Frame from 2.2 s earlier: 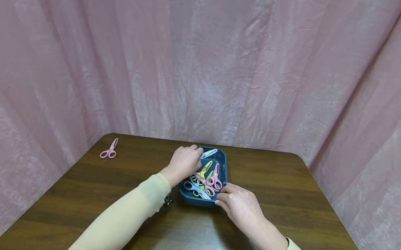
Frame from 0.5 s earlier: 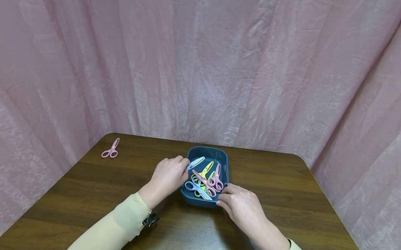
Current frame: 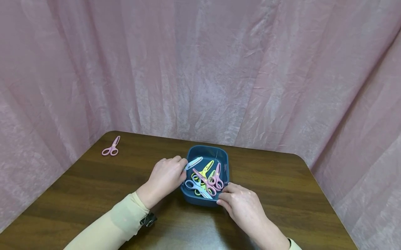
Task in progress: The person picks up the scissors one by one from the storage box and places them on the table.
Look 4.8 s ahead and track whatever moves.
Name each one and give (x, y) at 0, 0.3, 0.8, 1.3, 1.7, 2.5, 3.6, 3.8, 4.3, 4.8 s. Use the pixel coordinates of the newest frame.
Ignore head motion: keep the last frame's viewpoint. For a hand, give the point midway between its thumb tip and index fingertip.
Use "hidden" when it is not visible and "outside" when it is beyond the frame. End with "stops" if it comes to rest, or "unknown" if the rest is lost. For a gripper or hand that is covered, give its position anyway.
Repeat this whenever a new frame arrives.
light blue scissors: (189, 165) (187, 164) (180, 162) (173, 162) (170, 164) (167, 167) (167, 170) (167, 170) (163, 172) (163, 173)
left hand: (184, 167) (181, 167) (175, 166) (167, 165) (164, 168) (161, 172) (163, 174) (162, 177) (159, 186) (163, 189)

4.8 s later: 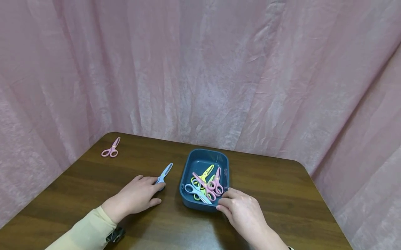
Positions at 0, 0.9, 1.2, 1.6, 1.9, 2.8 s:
light blue scissors: (162, 176) (157, 169) (154, 164) (151, 161) (148, 158) (136, 152)
left hand: (162, 193) (159, 183) (157, 178) (154, 174) (151, 170) (141, 163)

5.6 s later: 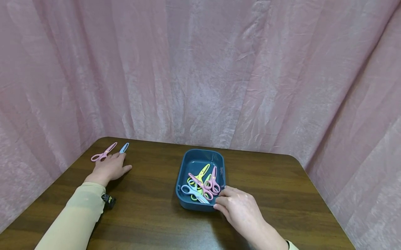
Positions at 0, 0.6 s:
left hand: (128, 161) (138, 156)

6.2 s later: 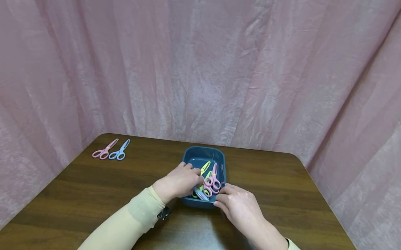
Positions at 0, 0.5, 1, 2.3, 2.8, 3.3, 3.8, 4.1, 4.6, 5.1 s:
light blue scissors: (197, 190) (198, 189) (196, 179) (176, 163) (167, 162) (164, 162) (163, 167) (162, 169) (161, 170) (160, 171)
left hand: (197, 188) (196, 184) (193, 174) (170, 162) (161, 162) (160, 163) (158, 168) (158, 170) stops

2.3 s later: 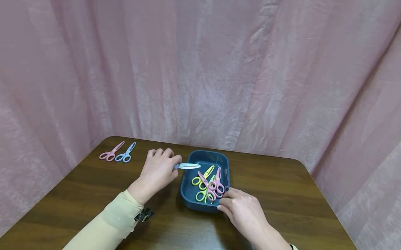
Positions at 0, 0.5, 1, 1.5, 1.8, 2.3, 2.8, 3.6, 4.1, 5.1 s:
light blue scissors: (180, 166) (172, 164) (169, 165) (168, 170) (167, 171) (165, 172) (164, 174) (168, 175) stops
left hand: (175, 165) (166, 165) (165, 166) (163, 171) (163, 172) (161, 173) (160, 173) (166, 180) (167, 189) (166, 191)

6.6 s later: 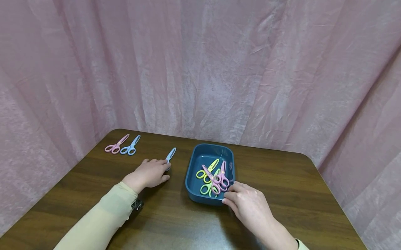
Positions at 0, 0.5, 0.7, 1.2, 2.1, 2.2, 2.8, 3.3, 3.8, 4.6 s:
light blue scissors: (168, 158) (161, 153) (158, 152) (152, 149) (147, 147) (147, 148) (146, 147) stops
left hand: (169, 171) (164, 165) (161, 163) (156, 161) (151, 159) (151, 159) (150, 160) (149, 159) (148, 158) (151, 152)

